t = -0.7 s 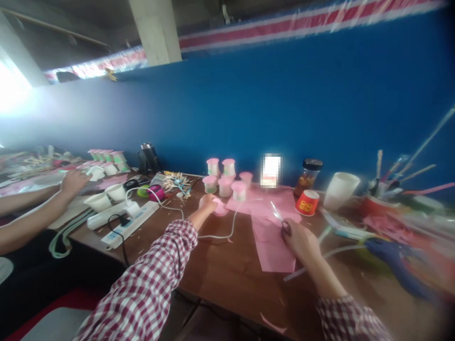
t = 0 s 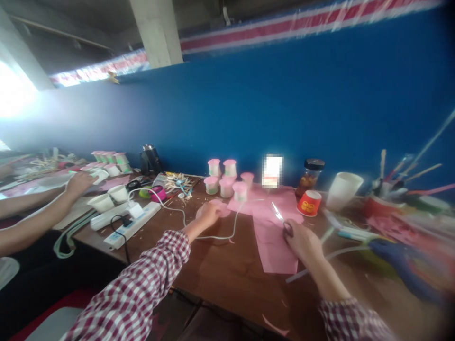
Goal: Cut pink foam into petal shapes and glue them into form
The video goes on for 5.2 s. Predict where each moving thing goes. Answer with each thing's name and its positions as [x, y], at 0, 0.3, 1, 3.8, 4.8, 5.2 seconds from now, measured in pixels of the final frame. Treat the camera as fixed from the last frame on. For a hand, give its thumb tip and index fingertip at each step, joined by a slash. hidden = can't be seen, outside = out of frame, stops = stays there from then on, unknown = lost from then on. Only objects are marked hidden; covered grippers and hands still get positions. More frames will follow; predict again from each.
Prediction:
dark-handled scissors: [284, 223] [283, 223] [283, 222] [289, 224] [305, 209] [292, 220]
pink foam sheet: [275, 243] [275, 243] [275, 243] [268, 236] [258, 208] [256, 205]
left hand: [221, 212]/[224, 211] [225, 211]/[227, 208] [227, 210]/[226, 210] [267, 218]/[266, 217] [247, 202]/[246, 200] [250, 203]/[249, 199]
right hand: [287, 230]/[285, 224] [287, 231]/[285, 224] [286, 230]/[285, 224] [285, 226]/[284, 219] [298, 217]/[304, 206] [281, 217]/[287, 207]

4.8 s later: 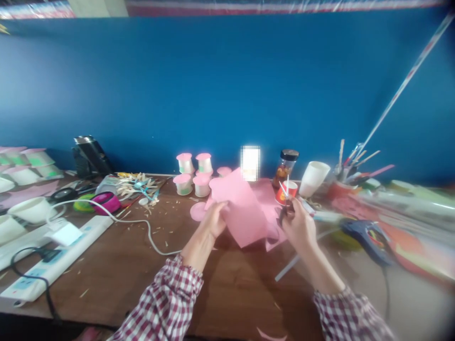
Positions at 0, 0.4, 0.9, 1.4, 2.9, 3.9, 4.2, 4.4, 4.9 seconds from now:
dark-handled scissors: [287, 201] [277, 215] [282, 215] [309, 214] [290, 216] [260, 230] [258, 238] [260, 228] [260, 225]
pink foam sheet: [240, 207] [239, 203] [254, 239] [279, 215] [262, 200] [228, 196] [232, 190] [241, 202] [243, 197]
left hand: [228, 201]/[227, 198] [231, 202]/[230, 198] [250, 218]/[252, 213] [261, 239]/[268, 220] [246, 209]/[245, 209] [224, 197]/[222, 196] [224, 197]/[223, 196] [235, 206]/[233, 206] [230, 203]/[229, 202]
right hand: [281, 210]/[285, 198] [266, 213]/[270, 201] [270, 214]/[273, 213] [300, 202]/[306, 204] [280, 208]/[286, 209] [254, 242]/[251, 230] [260, 259]/[247, 237] [257, 236]/[253, 229] [255, 229]/[256, 231]

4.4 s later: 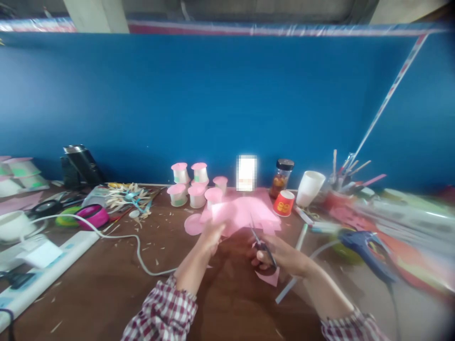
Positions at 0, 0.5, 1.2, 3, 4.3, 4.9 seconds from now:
dark-handled scissors: [259, 242] [259, 239] [260, 233] [265, 234] [268, 234] [269, 233]
left hand: [232, 218]/[230, 219] [227, 216]/[226, 214] [228, 213]/[225, 212] [232, 216]/[229, 209] unknown
right hand: [255, 253]/[251, 244] [253, 245]/[254, 246] [259, 237]/[255, 241] [259, 234]/[259, 243] [259, 233]/[264, 245] [259, 232]/[266, 244]

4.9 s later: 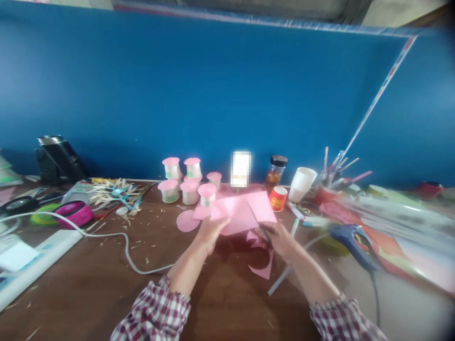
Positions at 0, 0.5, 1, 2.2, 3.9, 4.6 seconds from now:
dark-handled scissors: [262, 228] [266, 228] hidden [277, 220] [276, 217] [275, 222]
pink foam sheet: [235, 213] [236, 216] [240, 221] [252, 237] [251, 228] [250, 224]
left hand: [232, 217]/[230, 215] [235, 219]/[232, 214] [238, 223]/[236, 220] [244, 235]/[244, 228] [229, 214]/[230, 207] unknown

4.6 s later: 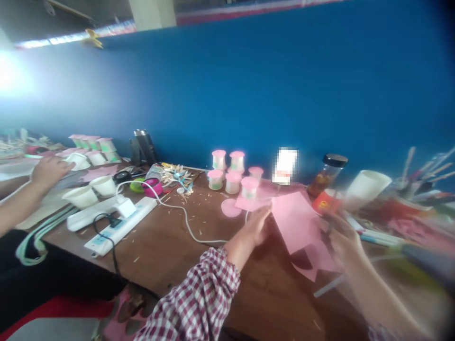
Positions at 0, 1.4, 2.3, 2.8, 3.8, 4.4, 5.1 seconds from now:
dark-handled scissors: [328, 224] [302, 228] stops
pink foam sheet: [296, 221] [276, 209] stops
right hand: [316, 219]/[321, 212] [292, 227]/[294, 230] stops

